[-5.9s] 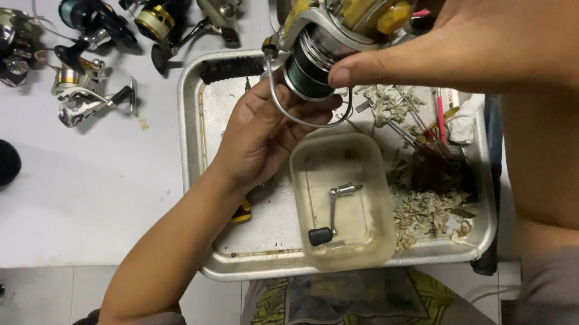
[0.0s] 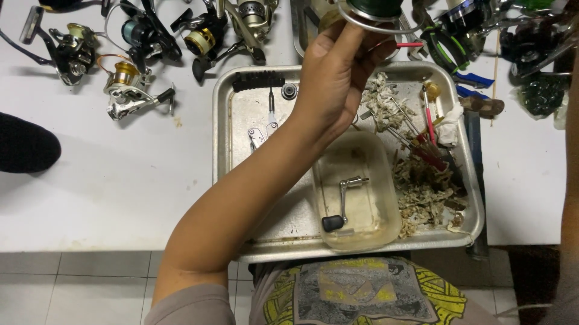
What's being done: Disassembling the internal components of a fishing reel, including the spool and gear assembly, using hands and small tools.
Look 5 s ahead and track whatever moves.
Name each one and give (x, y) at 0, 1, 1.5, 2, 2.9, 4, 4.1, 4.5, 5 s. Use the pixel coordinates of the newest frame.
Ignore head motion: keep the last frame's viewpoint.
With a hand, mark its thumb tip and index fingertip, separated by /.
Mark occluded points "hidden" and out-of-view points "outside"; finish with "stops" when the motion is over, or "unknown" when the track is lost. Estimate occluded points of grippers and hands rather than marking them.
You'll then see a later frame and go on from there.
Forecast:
silver and yellow fishing reel body: hidden hidden hidden (422, 9) (383, 75) (385, 74) (385, 75) (431, 46) (437, 61)
black spool with green line: (373, 7) (373, 7) (371, 6) (390, 57) (367, 95) (365, 94) (365, 94) (365, 85) (315, 51)
left hand: (365, 22)/(368, 9) (365, 21)/(370, 13) (361, 19)/(363, 10) (369, 75)/(368, 13) (374, 107)/(369, 75) (372, 110)/(365, 76) (373, 108)/(366, 76) (356, 91)/(355, 77) (326, 73)/(313, 40)

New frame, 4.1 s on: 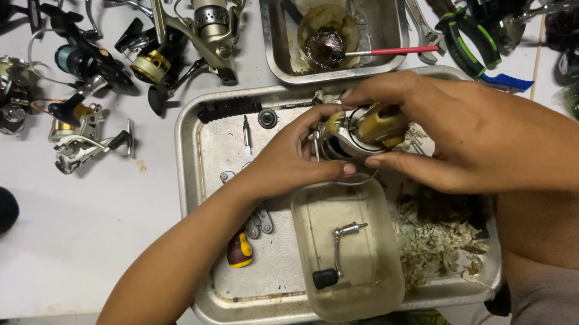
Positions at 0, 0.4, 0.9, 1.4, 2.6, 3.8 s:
silver and yellow fishing reel body: (366, 132) (429, 92) (441, 99) (343, 258) (328, 241) (328, 241)
black spool with green line: (342, 152) (344, 135) (278, 87) (293, 105) (321, 140) (298, 121)
tiny silver bushing: hidden hidden (278, 91) (292, 108) hidden (295, 120)
small round metal gear assembly: hidden hidden (278, 93) (292, 109) hidden (295, 122)
left hand: (353, 171)/(348, 112) (323, 164)/(336, 109) (294, 117)/(276, 69) (306, 139)/(293, 85) (334, 170)/(334, 121) (308, 157)/(299, 96)
right hand: (385, 164)/(359, 97) (419, 146)/(433, 39) (442, 120)/(441, 46) (345, 295)/(319, 256) (335, 153)/(332, 130) (328, 141)/(329, 130)

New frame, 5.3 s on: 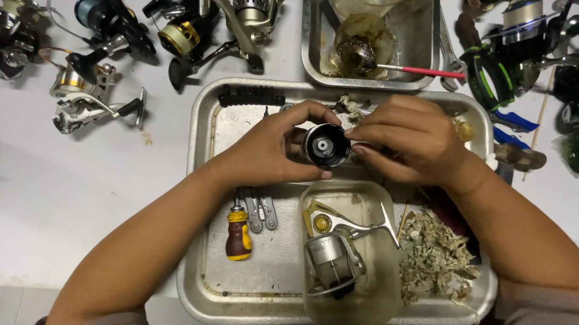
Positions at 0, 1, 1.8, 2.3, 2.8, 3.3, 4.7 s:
black spool with green line: (327, 146) (320, 127) (302, 96) (311, 109) (319, 127) (320, 128) (319, 134)
round brown reel part: hidden hidden (365, 126) (369, 105) (367, 108) (368, 108) hidden
tiny silver bushing: (322, 144) (316, 128) (300, 101) (308, 113) (314, 126) (316, 128) (317, 134)
small round metal gear assembly: (322, 146) (316, 129) (300, 102) (308, 114) (314, 128) (316, 130) (317, 136)
left hand: (328, 176)/(338, 127) (326, 160)/(327, 106) (316, 129)/(304, 77) (320, 142)/(314, 90) (323, 160)/(325, 107) (325, 161)/(327, 109) (327, 165)/(331, 116)
right hand: (353, 148)/(350, 135) (355, 138)/(353, 120) (351, 141)/(341, 117) (385, 110)/(356, 94) (384, 111)/(356, 98) (384, 113)/(355, 98) (335, 139)/(330, 126)

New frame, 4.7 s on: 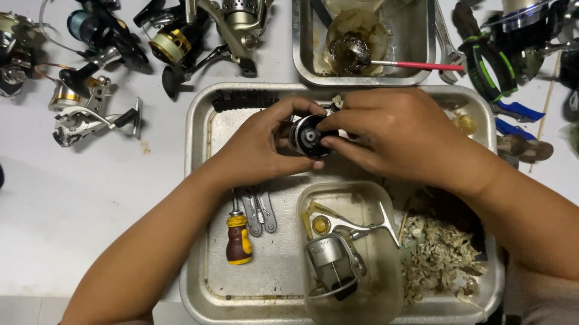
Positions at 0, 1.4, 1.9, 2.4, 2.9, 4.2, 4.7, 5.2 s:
black spool with green line: (312, 136) (292, 126) (304, 122) (292, 103) (289, 100) (298, 127) stops
tiny silver bushing: (310, 136) hidden (325, 110) (330, 132) (333, 149) hidden hidden hidden
small round metal gear assembly: (310, 138) hidden (303, 124) (290, 108) (288, 105) hidden hidden hidden
left hand: (321, 167)/(323, 117) (309, 152)/(307, 105) (319, 152)/(305, 102) (311, 132)/(290, 84) (309, 128)/(286, 80) (318, 159)/(312, 106) stops
right hand: (328, 140)/(322, 127) (316, 120)/(332, 116) (341, 110)/(340, 104) (326, 145)/(343, 138) (342, 149)/(329, 148) (325, 122)/(332, 127) (323, 118)/(333, 123) (311, 116)/(334, 121)

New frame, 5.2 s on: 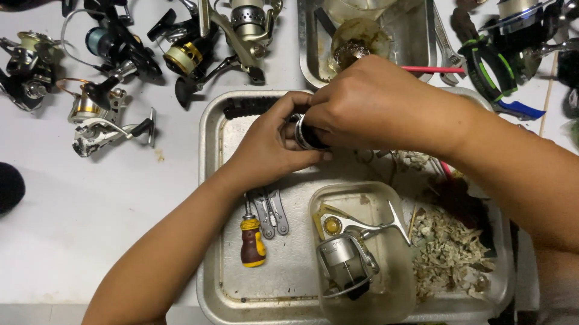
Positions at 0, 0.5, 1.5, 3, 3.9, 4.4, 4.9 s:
black spool with green line: (309, 132) (321, 137) (333, 145) (333, 145) (333, 145) hidden hidden
small round metal gear assembly: hidden (360, 119) (345, 111) (362, 119) (357, 133) stops
left hand: (329, 158)/(320, 110) (326, 164)/(323, 118) (351, 144)/(351, 106) (343, 127)/(344, 107) (352, 142)/(359, 121) (357, 149)/(358, 132) (351, 148)/(359, 135)
right hand: (320, 121)/(342, 124) (373, 110)/(369, 108) (348, 106)/(342, 111) (358, 139)/(361, 105) (355, 150)/(351, 89) (361, 150)/(358, 85) (361, 151)/(359, 93)

